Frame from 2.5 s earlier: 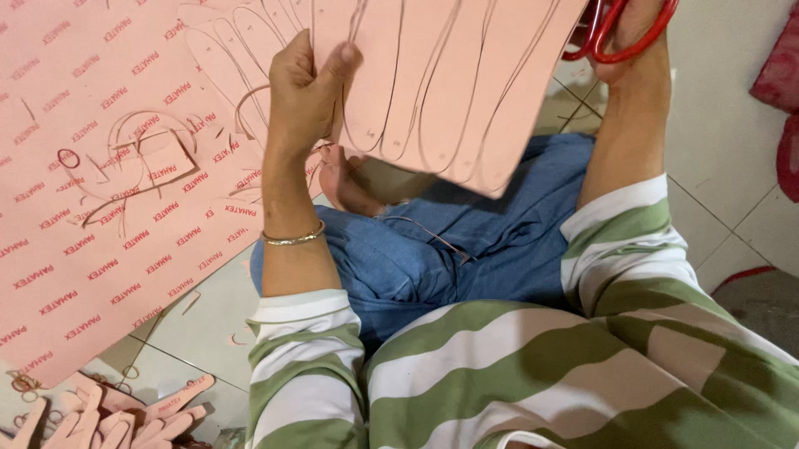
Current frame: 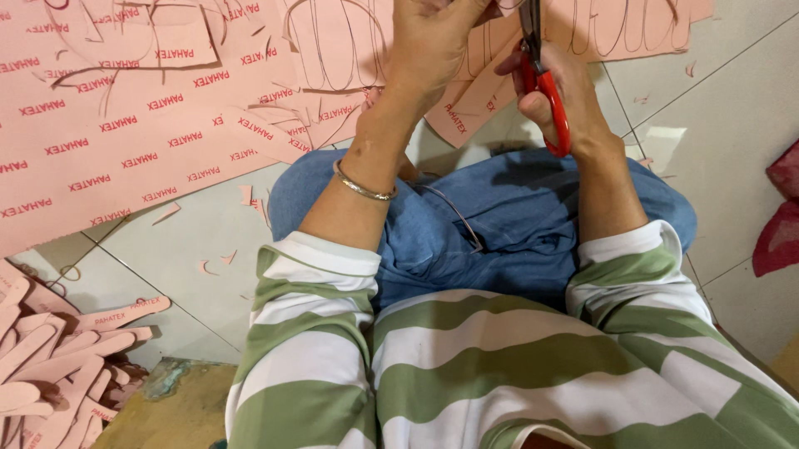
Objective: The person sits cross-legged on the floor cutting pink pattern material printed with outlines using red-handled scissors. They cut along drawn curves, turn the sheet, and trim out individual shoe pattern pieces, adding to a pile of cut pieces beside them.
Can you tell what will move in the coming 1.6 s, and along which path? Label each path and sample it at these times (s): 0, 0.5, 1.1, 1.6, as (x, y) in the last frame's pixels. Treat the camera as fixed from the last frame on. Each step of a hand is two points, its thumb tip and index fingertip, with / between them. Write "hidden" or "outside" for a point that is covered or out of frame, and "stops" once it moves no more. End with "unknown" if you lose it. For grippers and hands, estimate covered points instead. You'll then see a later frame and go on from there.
red-handled scissors: (538, 72) (541, 73) (548, 74) (566, 80)
right hand: (526, 110)/(508, 76) (529, 99)/(514, 70) (543, 104)/(533, 96) (569, 124)/(546, 95)

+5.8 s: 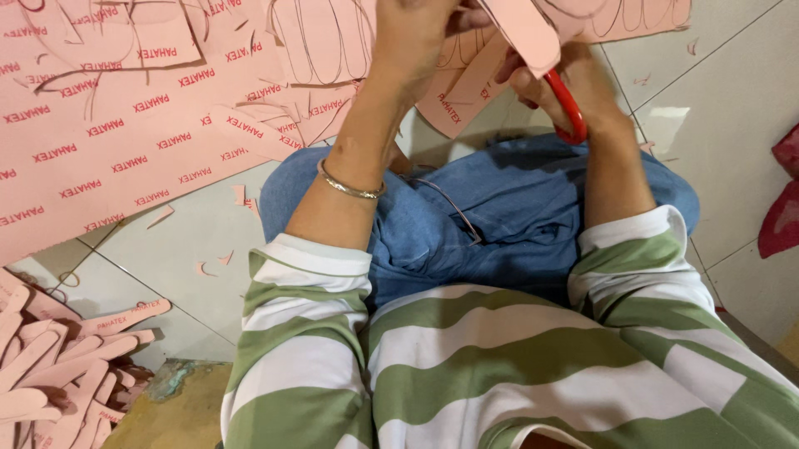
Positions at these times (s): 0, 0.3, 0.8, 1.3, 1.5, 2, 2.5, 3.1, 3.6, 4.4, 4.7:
red-handled scissors: (554, 82) (558, 83) (564, 88) (563, 86) (574, 108) (578, 102) (569, 92) (544, 83) (624, 45) (508, 62) (504, 61)
pink sheet with drawn outlines: hidden (569, 14) (574, 17) (578, 8) (597, 10) (586, 2) (602, 2) outside outside outside outside
long pink insole-shaped piece: hidden (511, 30) (505, 28) (508, 25) (522, 34) (510, 24) (513, 39) outside outside (476, 25) (472, 21)
right hand: (517, 77)/(511, 73) (507, 69)/(504, 42) (507, 81)/(509, 58) (509, 80)/(514, 71) (510, 78)/(515, 68) (509, 78)/(517, 68) (503, 72)/(502, 67) (496, 62)/(488, 70) (612, 69)/(571, 91) (532, 59)/(484, 90) (519, 75)/(490, 86)

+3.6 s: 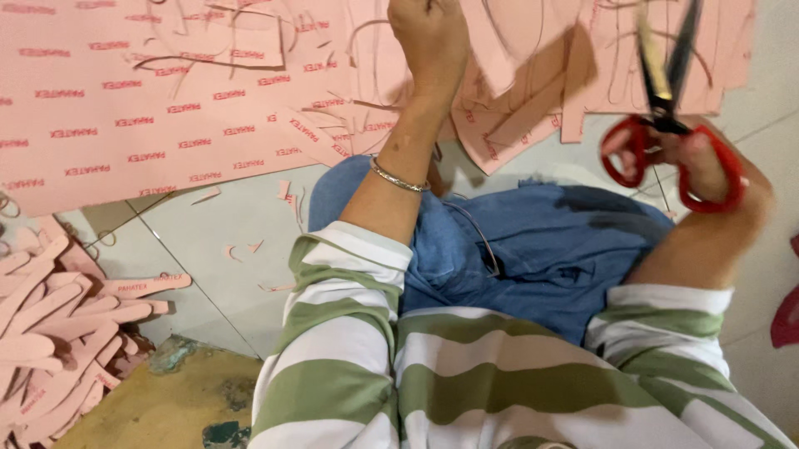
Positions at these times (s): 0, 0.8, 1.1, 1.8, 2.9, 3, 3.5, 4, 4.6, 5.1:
red-handled scissors: (665, 122) (559, 119) (557, 117) (544, 123) (553, 122) (554, 120) (563, 120) stops
pink sheet with drawn outlines: (524, 22) (634, 70) (641, 64) (632, 61) (630, 63) (630, 62) (646, 63) (654, 71) (640, 69) (640, 71)
long pink insole-shaped piece: (484, 40) (536, 83) (533, 79) (526, 80) (534, 85) (534, 85) (541, 95) (542, 103) stops
left hand: outside/(440, 14) (525, 24)/(512, 52) (525, 31)/(515, 67) (515, 16)/(508, 29) (523, 21)/(514, 37) (524, 21)/(515, 38) (538, 25)/(528, 41) (549, 33)/(538, 49) (535, 20)/(508, 51) (544, 21)/(516, 56)
right hand: (654, 140)/(609, 154) (585, 119)/(530, 139) (572, 130)/(537, 137) (547, 138)/(536, 146) (542, 134)/(550, 150) (544, 131)/(549, 149) (553, 126)/(564, 146) (556, 122)/(550, 144) (543, 128)/(553, 139) (555, 127)/(551, 147)

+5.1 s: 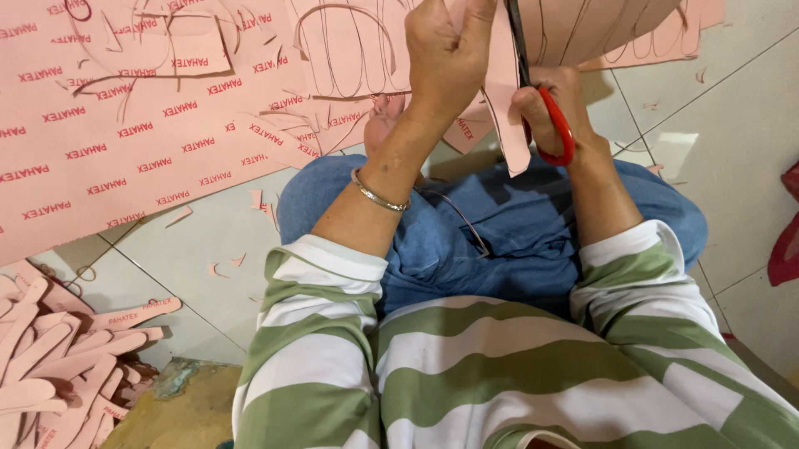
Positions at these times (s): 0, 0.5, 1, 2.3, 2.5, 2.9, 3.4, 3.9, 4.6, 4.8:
red-handled scissors: (529, 87) (535, 81) (526, 90) (529, 71) (545, 45) (662, 19) (593, 78) (588, 91) (593, 89) (597, 84)
pink sheet with drawn outlines: (589, 27) (588, 21) (581, 18) outside (580, 18) stops
long pink insole-shaped piece: (501, 75) (509, 83) (500, 78) (499, 78) (494, 67) (545, 18) (550, 77) (555, 85) (543, 92) (539, 99)
left hand: outside/(469, 24) (514, 5)/(511, 2) outside/(490, 2) (509, 3)/(508, 6) outside outside outside (601, 3)/outside (591, 5)/outside (585, 4)/outside
right hand: (520, 95)/(522, 115) (531, 87)/(510, 98) (515, 92)/(506, 109) (522, 70)/(518, 102) (543, 45)/(524, 75) (647, 72)/(589, 11) (602, 122)/(545, 87) (599, 128)/(557, 106) (616, 121)/(568, 119) (618, 120)/(565, 120)

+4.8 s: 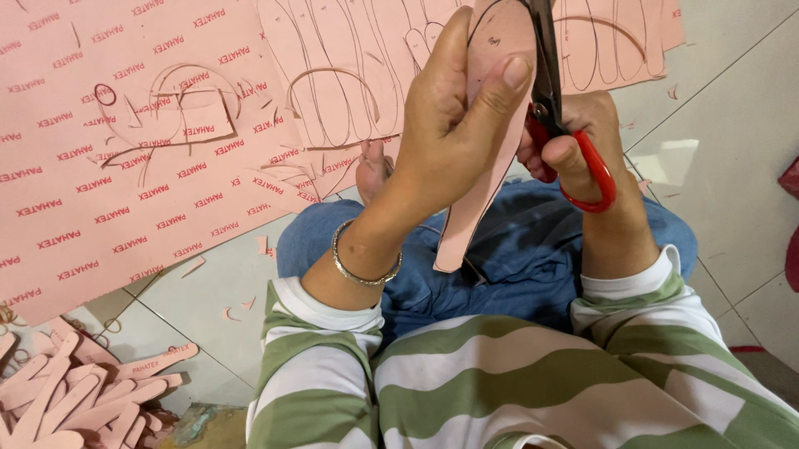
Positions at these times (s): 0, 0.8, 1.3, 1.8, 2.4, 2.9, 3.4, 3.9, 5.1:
red-handled scissors: (552, 122) (568, 113) (566, 101) (542, 110) (547, 116) (562, 119) (547, 89) (517, 118) (547, 119)
long pink insole-shaped piece: (494, 143) (495, 166) (482, 58) (497, 90) (489, 134) (476, 143) (458, 45) (369, 56) (335, 78)
left hand: (517, 64)/(513, 41) (542, 104)/(529, 97) (494, 56)/(499, 20) (514, 56)/(528, 40) (517, 55)/(531, 44) (518, 66)/(525, 84) (504, 22)/(465, 34) (509, 45)/(513, 43) (514, 62)/(512, 67)
right hand: (568, 155)/(534, 153) (579, 139)/(531, 127) (567, 150)/(522, 89) (557, 146)/(516, 131) (557, 142)/(517, 135) (582, 154)/(536, 139) (557, 108)/(528, 122) (523, 145)/(487, 123) (543, 151)/(518, 124)

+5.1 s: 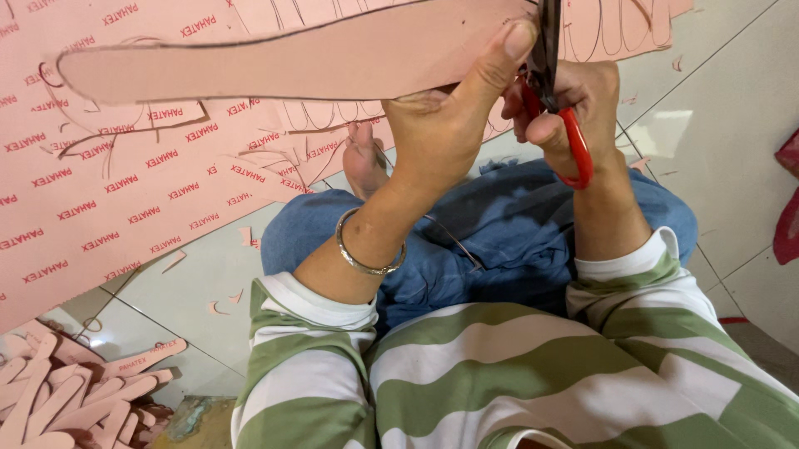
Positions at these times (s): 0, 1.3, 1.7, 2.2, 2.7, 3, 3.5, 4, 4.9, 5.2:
red-handled scissors: (548, 102) (521, 96) (585, 27) (647, 57) (668, 79) (609, 62) (538, 53) (585, 57) (517, 68) (518, 69)
long pink insole-shaped piece: (312, 60) (401, 15) (443, 14) (512, 20) (538, 56) (436, 7) outside (500, 41) (472, 128) (476, 138)
left hand: (516, 40)/(513, 45) (480, 40)/(470, 52) (492, 16)/(497, 47) outside (480, 88)/(482, 76) (430, 6)/(416, 9) (473, 37)/(469, 27) (524, 77)/(518, 61) (479, 17)/(482, 35) (486, 20)/(482, 45)
right hand: (545, 140)/(515, 106) (535, 118)/(511, 145) (547, 54)/(531, 59) (613, 37)/(618, 36) (647, 37)/(652, 38) (592, 33)/(595, 30) (501, 50)/(495, 49) (549, 45)/(550, 46) (516, 91)/(494, 90) (520, 92)/(502, 98)

